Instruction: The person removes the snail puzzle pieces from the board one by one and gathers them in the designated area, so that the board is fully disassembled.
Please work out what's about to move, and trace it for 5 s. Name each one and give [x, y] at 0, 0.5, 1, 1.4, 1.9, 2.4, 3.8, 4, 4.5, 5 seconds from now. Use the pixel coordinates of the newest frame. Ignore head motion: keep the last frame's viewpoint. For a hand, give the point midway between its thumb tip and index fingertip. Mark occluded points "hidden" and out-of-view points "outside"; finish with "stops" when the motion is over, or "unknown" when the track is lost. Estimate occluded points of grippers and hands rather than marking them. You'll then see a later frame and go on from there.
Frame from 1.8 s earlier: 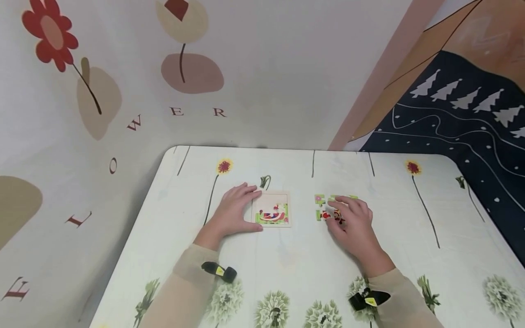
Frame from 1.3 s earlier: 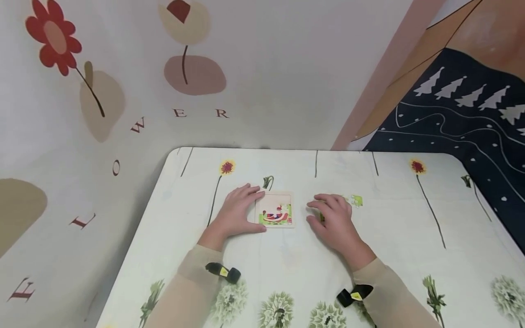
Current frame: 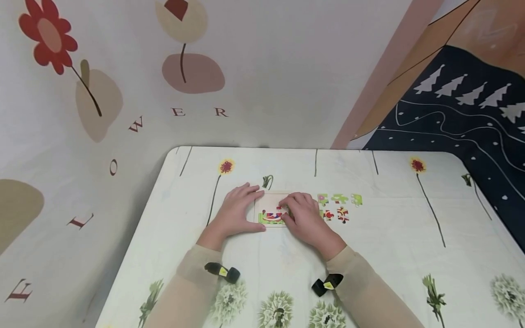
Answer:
green and white puzzle edge piece: [285, 210] [285, 209] [285, 209] [284, 207] [299, 203] [354, 208] [359, 215] stops
right hand: [274, 211] [273, 210] [275, 208] [276, 206] [293, 203] [344, 207] [351, 215] [344, 213] [279, 217] [256, 213]

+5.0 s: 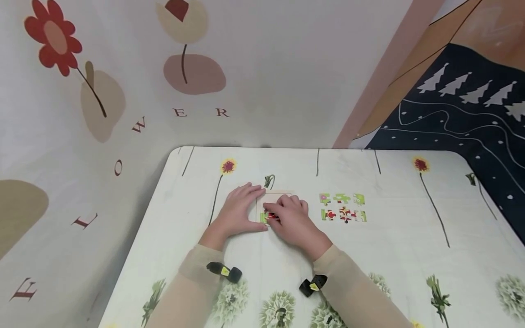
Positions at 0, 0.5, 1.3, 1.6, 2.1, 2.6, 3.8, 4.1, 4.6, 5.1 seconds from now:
green puzzle corner piece with snail tail: [264, 218] [265, 218] [266, 217] [267, 216] [266, 217] [266, 216] [328, 231] stops
right hand: [258, 213] [259, 215] [259, 215] [259, 216] [257, 216] [258, 215] [323, 235] stops

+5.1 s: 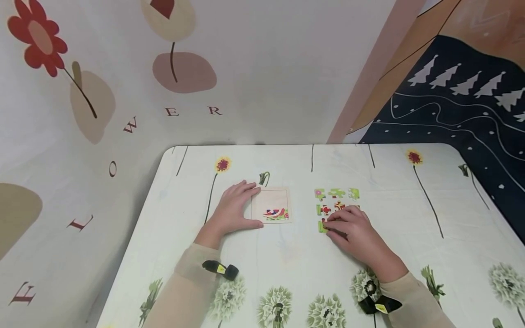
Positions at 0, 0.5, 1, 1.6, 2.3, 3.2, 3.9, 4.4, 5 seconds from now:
puzzle piece with purple and red snail shell: [272, 214] [272, 214] [272, 214] [272, 215] [272, 215] [271, 215] [271, 215] [296, 217] [338, 223]
right hand: [318, 231] [306, 225] [272, 217] [265, 218] [265, 218] [265, 217] [264, 217] [291, 218] [333, 226]

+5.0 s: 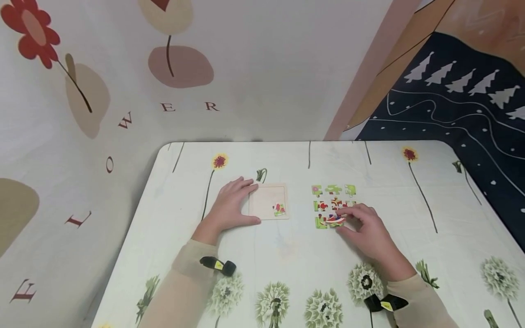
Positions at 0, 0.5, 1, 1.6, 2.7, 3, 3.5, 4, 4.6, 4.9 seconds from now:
green puzzle corner piece with red patches: [280, 210] [280, 210] [280, 210] [280, 210] [278, 212] [279, 211] [280, 209] [279, 209] [295, 209] [313, 210]
right hand: [330, 222] [334, 223] [334, 222] [317, 211] [268, 209] [268, 211] [268, 210] [269, 210] [287, 210] [305, 212]

